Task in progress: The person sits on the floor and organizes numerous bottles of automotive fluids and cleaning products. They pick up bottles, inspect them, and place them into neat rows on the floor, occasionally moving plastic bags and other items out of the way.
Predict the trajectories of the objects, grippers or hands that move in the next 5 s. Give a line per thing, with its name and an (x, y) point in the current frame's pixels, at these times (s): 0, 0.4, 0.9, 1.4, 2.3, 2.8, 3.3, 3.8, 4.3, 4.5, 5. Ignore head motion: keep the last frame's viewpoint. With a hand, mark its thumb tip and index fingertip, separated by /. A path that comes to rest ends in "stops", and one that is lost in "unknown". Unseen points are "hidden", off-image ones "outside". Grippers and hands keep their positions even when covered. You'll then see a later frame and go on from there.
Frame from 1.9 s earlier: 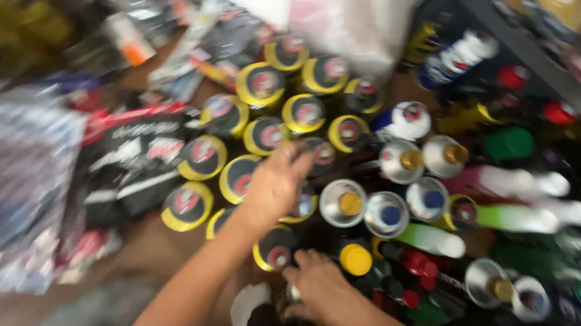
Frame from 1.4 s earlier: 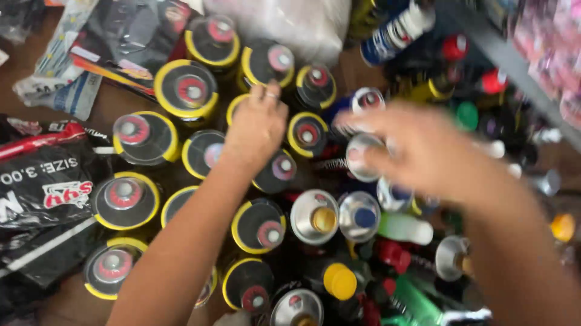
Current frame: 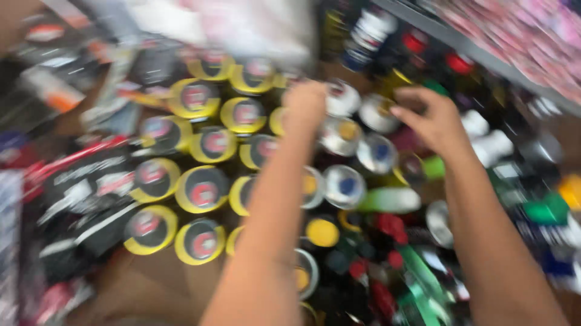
blue and white bottle: (338, 98) (338, 98) (338, 98) (330, 88) (326, 76) (356, 43) (367, 40) stops
black metal can with gold cap: (379, 113) (379, 113) (379, 113) (379, 113) (379, 113) (379, 113) (368, 94) (325, 55) (335, 28) stops
black metal can with gold cap: (341, 136) (341, 136) (341, 136) (341, 136) (341, 136) (341, 136) (341, 136) (341, 136) (341, 136) (341, 136) (337, 116)
coolant can with blue cap: (376, 154) (376, 154) (376, 154) (376, 154) (376, 154) (376, 154) (376, 154) (376, 154) (376, 154) (366, 137) (358, 138)
left hand: (315, 97)/(316, 100) (295, 91)/(295, 91) (327, 77)/(311, 67) (327, 92)/(311, 81) (307, 109)/(304, 104) (308, 104)/(302, 100) (307, 110)/(301, 101) (306, 108)/(304, 106) (307, 106)/(303, 101) (320, 102)/(312, 84) (327, 138)/(338, 97)
right hand: (397, 113)/(399, 95) (392, 113)/(390, 94) (392, 113)/(395, 94) (362, 95)/(367, 69) (328, 90)/(333, 57) (358, 55)/(366, 10) (358, 120)/(364, 78) (319, 75)/(327, 39) (346, 83)/(351, 51) (367, 162)/(360, 121) (359, 162)/(360, 118)

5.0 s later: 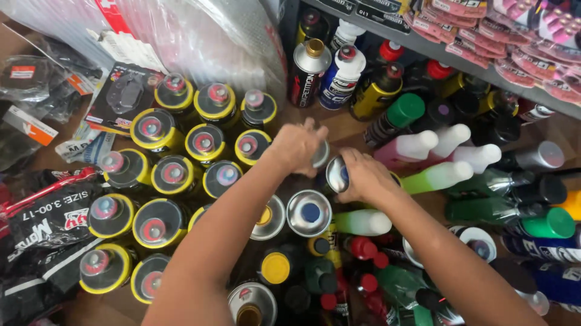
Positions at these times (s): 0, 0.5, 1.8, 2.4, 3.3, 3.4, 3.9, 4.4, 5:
black metal can with gold cap: (318, 152) (309, 91) (300, 98) stops
coolant can with blue cap: (339, 175) (340, 166) (345, 105) stops
black metal can with gold cap: (269, 218) (269, 218) (269, 218) (274, 224) (298, 141) (296, 133) stops
coolant can with blue cap: (309, 213) (309, 213) (309, 213) (302, 216) (324, 138) (324, 135) (327, 139) (340, 141) (340, 141)
black metal can with gold cap: (251, 305) (251, 305) (251, 305) (251, 305) (251, 305) (251, 305) (251, 305) (251, 305) (267, 304)
black oil bottle with yellow cap: (277, 264) (277, 264) (277, 264) (277, 264) (277, 264) (277, 264) (277, 264) (289, 250) (302, 216)
left hand: (309, 173)/(319, 133) (302, 99)/(312, 71) (269, 198)/(268, 187) (243, 240)/(282, 197) (290, 158)/(292, 126) (292, 124)/(292, 117) (274, 157)/(284, 135) (234, 268)/(261, 228) outside/(272, 277)
right hand: (343, 197)/(343, 153) (350, 191)/(350, 145) (329, 237)/(313, 184) (313, 239)/(299, 192) (331, 160)/(330, 121) (329, 156)/(332, 117) (336, 155)/(344, 117) (300, 273)/(287, 226) (306, 218)/(318, 188)

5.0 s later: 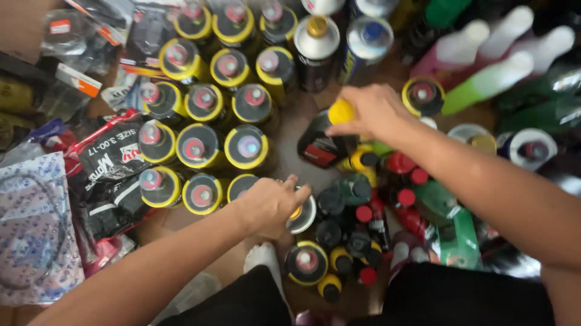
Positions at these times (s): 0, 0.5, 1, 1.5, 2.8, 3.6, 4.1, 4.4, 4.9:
black metal can with gold cap: (300, 211) (306, 118) (309, 85) stops
black oil bottle with yellow cap: (329, 134) (343, 128) (330, 121) (338, 121) (346, 126) (293, 131) (291, 125) stops
yellow can with black top: (422, 96) (422, 96) (422, 96) (422, 96) (422, 96) (422, 96) (422, 96) (398, 98) (368, 89)
left hand: (284, 241)/(304, 190) (293, 142)/(306, 96) (298, 108)/(307, 74) (328, 105)/(337, 97) (343, 147)/(337, 109) (273, 150)/(280, 115) (261, 134)/(270, 109) (291, 93)/(283, 73) (273, 140)/(275, 114)
right hand: (332, 135)/(343, 105) (348, 133)/(363, 104) (376, 117)/(376, 105) (472, 59)/(475, 52) (421, 108)/(419, 88) (314, 153)/(315, 125) (357, 95)/(366, 88) (397, 116)/(413, 79) (384, 117)/(380, 67)

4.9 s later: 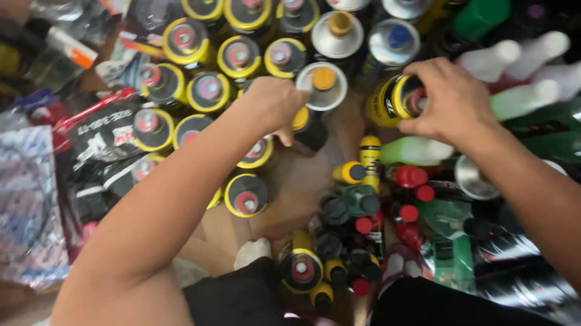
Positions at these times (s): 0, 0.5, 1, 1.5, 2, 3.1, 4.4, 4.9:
yellow can with black top: (399, 99) (316, 179) (294, 181) (310, 182) (304, 180) (91, 157) (222, 243) (222, 243)
small white wipe: (265, 132) (268, 132) (238, 117) hidden hidden hidden hidden hidden
left hand: (282, 140)/(286, 111) (271, 133)/(289, 108) (245, 100)/(259, 87) (305, 173)/(306, 177) (290, 186)/(307, 153) (127, 183)/(78, 97) (300, 193)/(270, 184) (303, 257)/(303, 238)
right hand: (407, 126)/(409, 70) (347, 200)/(318, 145) (317, 197)/(284, 166) (323, 202)/(325, 170) (317, 200)/(325, 168) (314, 144)/(303, 125) (373, 161)/(361, 148) (417, 178)/(405, 155)

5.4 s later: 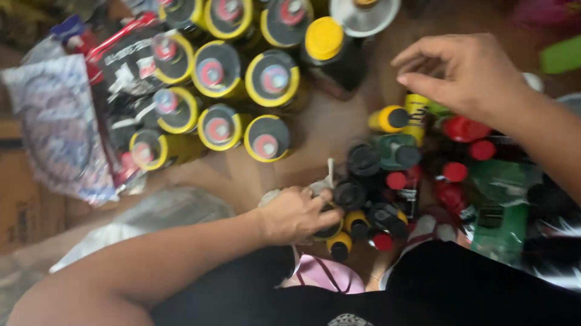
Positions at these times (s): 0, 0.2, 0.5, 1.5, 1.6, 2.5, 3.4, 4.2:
black oil bottle with yellow cap: (334, 54) (334, 54) (334, 54) (334, 54) (334, 54) (334, 54) (334, 54) (336, 134)
yellow can with black top: (327, 220) (315, 219) (291, 209) (181, 176) stops
black metal can with gold cap: (547, 86) (547, 86) (547, 86) (547, 86) (547, 86) (532, 86) outside (358, 71)
small white wipe: (322, 182) (312, 180) (285, 172) (140, 135) (155, 129) (375, 46) outside (330, 76)
left hand: (315, 230)/(335, 211) (308, 221)/(318, 213) (284, 229)/(297, 180) (153, 166)/(148, 168) (155, 128)/(146, 137) (357, 52)/(367, 38) outside (329, 123)/(344, 109)
right hand: (410, 82)/(401, 68) (384, 98)/(374, 85) (377, 105)/(366, 91) (390, 83)/(383, 74) (402, 68)/(394, 57) (513, 130)/(545, 61) (493, 27)/outside (381, 108)/(355, 54)

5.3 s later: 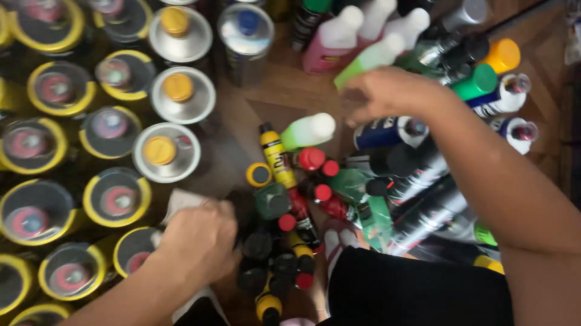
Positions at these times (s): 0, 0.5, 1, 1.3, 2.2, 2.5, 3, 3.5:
small white wipe: (182, 203) (155, 219) hidden hidden hidden hidden (162, 168) (173, 165)
tall black spray can: (419, 172) (419, 172) (419, 172) (417, 159) (394, 197) (389, 205) (380, 221) (380, 221)
left hand: (232, 246)/(218, 227) (229, 228)/(215, 223) (233, 224)/(224, 208) (241, 215)/(231, 195) (260, 196)/(264, 187) (147, 169)/(143, 149) (149, 197)/(145, 185) (157, 190)/(153, 180)
right hand: (356, 124)/(352, 99) (409, 115)/(416, 84) (423, 125)/(440, 108) (440, 168)/(433, 128) (356, 239)/(360, 238) (382, 218)/(377, 198) (437, 163)/(403, 105) (453, 152)/(493, 123)

